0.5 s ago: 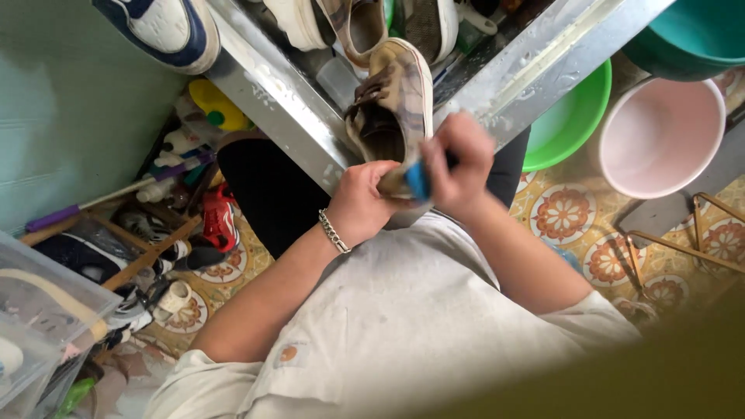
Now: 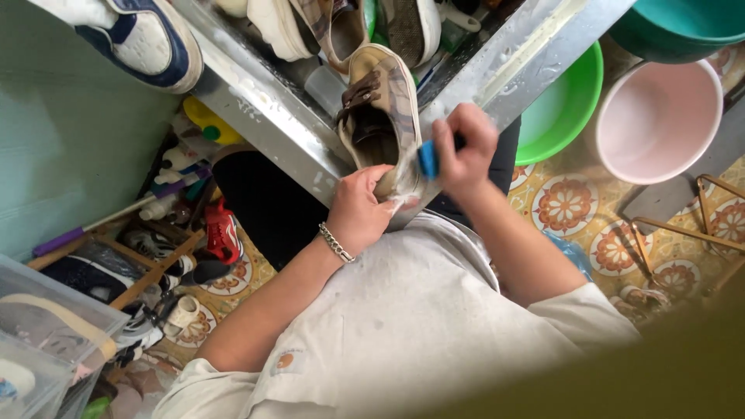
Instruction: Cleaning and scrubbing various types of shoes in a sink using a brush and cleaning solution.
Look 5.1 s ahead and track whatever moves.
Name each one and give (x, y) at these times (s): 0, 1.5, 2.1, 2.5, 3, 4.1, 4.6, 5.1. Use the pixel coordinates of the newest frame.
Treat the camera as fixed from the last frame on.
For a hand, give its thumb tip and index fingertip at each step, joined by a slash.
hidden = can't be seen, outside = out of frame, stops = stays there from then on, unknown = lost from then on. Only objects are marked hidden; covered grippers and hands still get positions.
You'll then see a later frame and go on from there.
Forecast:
beige plaid sneaker with brown laces: (382, 119) (370, 123) (363, 117) (418, 48) outside outside outside outside
blue scrub brush: (428, 159) (394, 184) (394, 196) outside hidden outside stops
left hand: (413, 202)/(400, 174) (396, 202)/(386, 172) (393, 197)/(387, 163) (411, 155)/(399, 115) outside outside outside outside
right hand: (438, 121)/(447, 142) (396, 151)/(415, 173) (388, 168)/(408, 182) outside outside outside outside outside

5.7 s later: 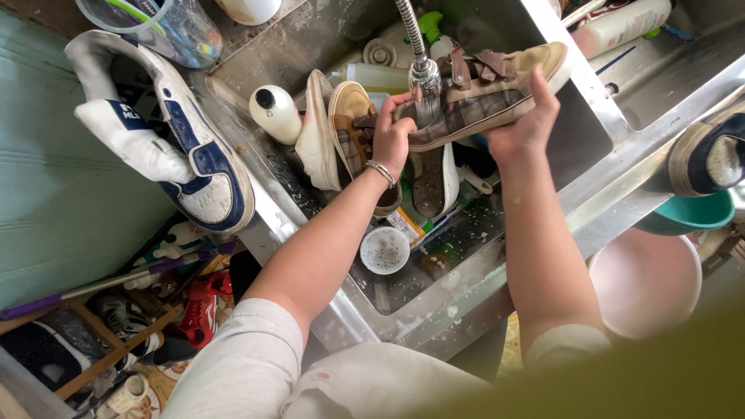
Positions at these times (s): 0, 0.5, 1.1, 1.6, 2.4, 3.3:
beige plaid sneaker with brown laces: (483, 99) (460, 103) (505, 103) (429, 184) (566, 223) (498, 102)
left hand: (411, 126)/(415, 100) (400, 130)/(399, 86) (439, 132)/(444, 125) (417, 121)/(423, 97) (373, 217)/(373, 198) (333, 230)/(327, 231)
right hand: (533, 67)/(512, 63) (525, 77)/(476, 77) (545, 114)/(567, 92) (452, 270)/(452, 195) (498, 287)/(612, 232) (457, 132)/(535, 100)

